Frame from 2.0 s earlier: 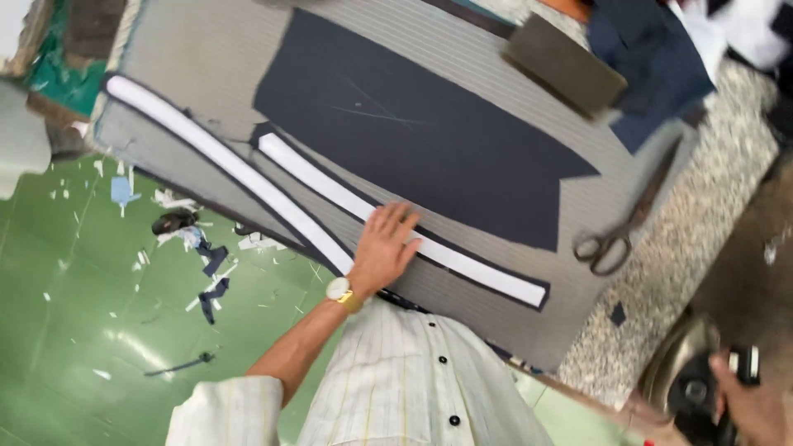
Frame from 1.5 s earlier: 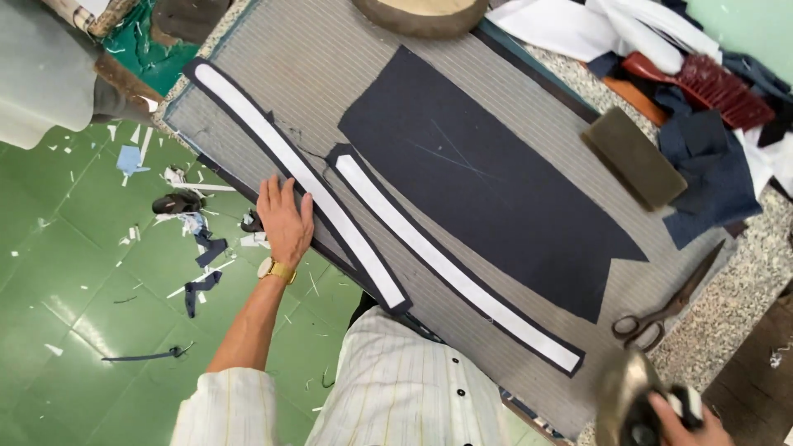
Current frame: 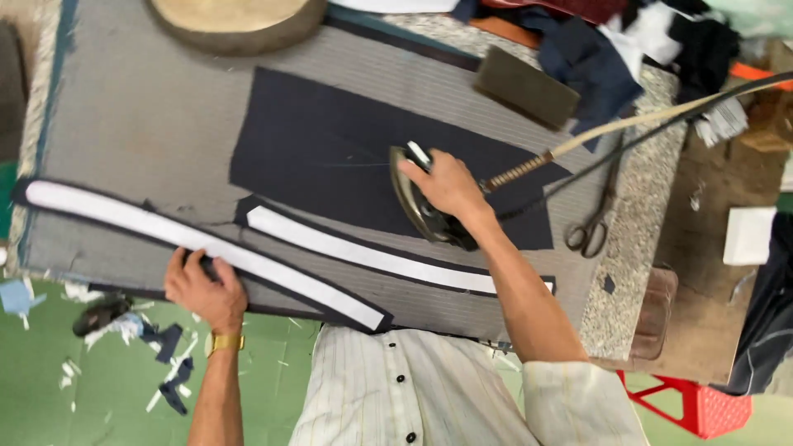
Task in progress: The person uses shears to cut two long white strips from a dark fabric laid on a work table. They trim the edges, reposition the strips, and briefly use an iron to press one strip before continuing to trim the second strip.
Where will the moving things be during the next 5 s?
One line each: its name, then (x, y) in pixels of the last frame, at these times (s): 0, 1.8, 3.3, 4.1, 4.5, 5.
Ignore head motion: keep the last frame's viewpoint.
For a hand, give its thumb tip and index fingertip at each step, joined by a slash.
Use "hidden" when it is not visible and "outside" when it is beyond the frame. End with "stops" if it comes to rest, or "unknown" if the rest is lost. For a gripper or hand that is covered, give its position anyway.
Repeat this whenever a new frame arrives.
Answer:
steam iron with black handle: (428, 198) hidden (674, 325) stops
white and navy strip with pointed end: (394, 264) (394, 264) (411, 229) (406, 218) (402, 218) (400, 214)
left hand: (220, 255)/(205, 248) (240, 225)/(235, 226) (220, 190)/(218, 191) (227, 175)/(224, 177) (228, 176)/(223, 174) (328, 209)/(315, 187)
right hand: (401, 166)/(423, 180) (654, 281)/(651, 281) (559, 266)/(562, 262) (546, 236)/(556, 229) (547, 236)/(557, 229) (483, 251)/(499, 234)

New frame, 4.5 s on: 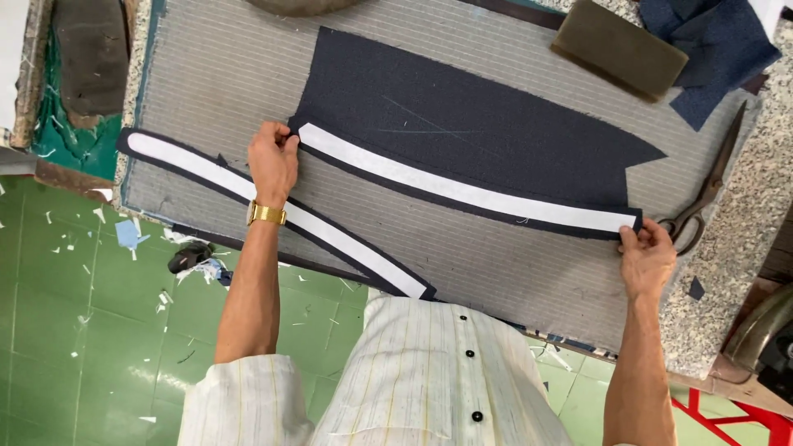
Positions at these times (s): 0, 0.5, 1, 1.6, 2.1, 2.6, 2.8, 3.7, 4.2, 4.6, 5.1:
large metal tailor's shears: (706, 192) (706, 192) (712, 199) (724, 203) (735, 244) (734, 221) (721, 216) (714, 212) stops
white and navy strip with pointed end: (458, 191) (447, 186) stops
left hand: (292, 137)/(288, 134) (382, 174)/(371, 150) (451, 200)/(441, 179) (472, 206)/(459, 190) (477, 207)/(467, 190) stops
right hand: (627, 226)/(642, 218) (546, 234)/(568, 217) (666, 243)/(683, 227) (720, 254)/(738, 220) (790, 282)/(756, 257) (787, 259)/(755, 227) (779, 253)/(747, 219) (765, 242)/(740, 216) stops

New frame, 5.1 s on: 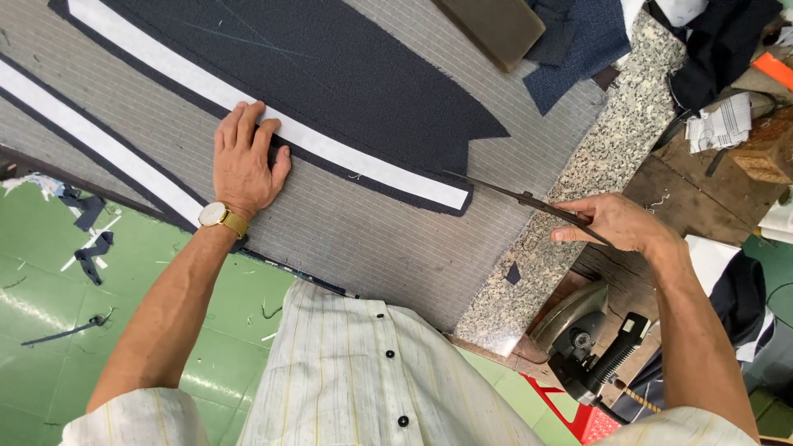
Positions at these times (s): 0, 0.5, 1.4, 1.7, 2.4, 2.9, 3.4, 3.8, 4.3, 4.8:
large metal tailor's shears: (529, 201) (530, 200) (507, 193) (495, 194) (461, 186) (442, 180) (419, 174) (395, 164) (365, 152) (336, 137)
left hand: (287, 146)/(277, 124) (286, 145)/(276, 123) (284, 148)/(272, 124) (284, 147)/(272, 125) (289, 149)/(277, 125) (288, 151)/(276, 126) (287, 151)/(276, 125) (286, 151)/(275, 125) (286, 151)/(276, 125) (221, 125)/(211, 101)
right hand: (552, 237)/(552, 209) (553, 237)/(550, 206) (541, 219)/(534, 204) (512, 231)/(520, 199) (475, 224)/(489, 195) (455, 218)/(467, 195) (435, 212)/(446, 193) (410, 206)/(423, 189) (372, 193)/(386, 175) (334, 176)/(360, 157)

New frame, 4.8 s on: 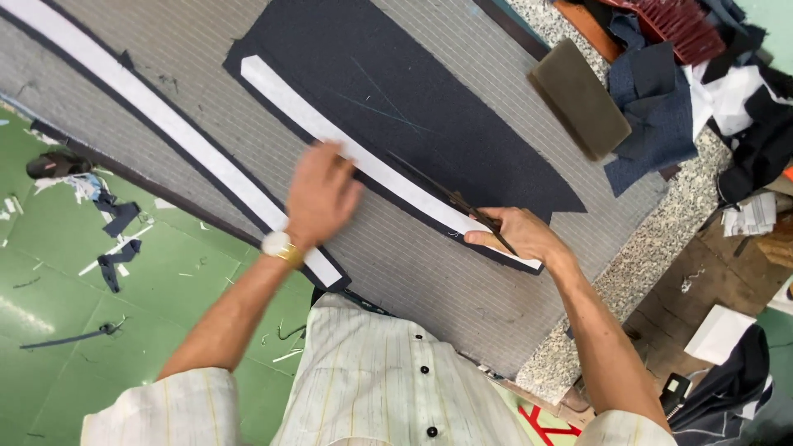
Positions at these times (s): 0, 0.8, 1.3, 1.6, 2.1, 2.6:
large metal tailor's shears: (457, 202) (432, 182) (407, 163) (401, 159) (375, 146) (348, 130)
left hand: (359, 182)/(352, 159) (302, 145)/(290, 120) stops
right hand: (460, 238)/(471, 219) (441, 221)/(451, 209) (413, 201)/(426, 186) (403, 194)/(422, 181) (377, 182)/(396, 176) (352, 162)/(369, 170)

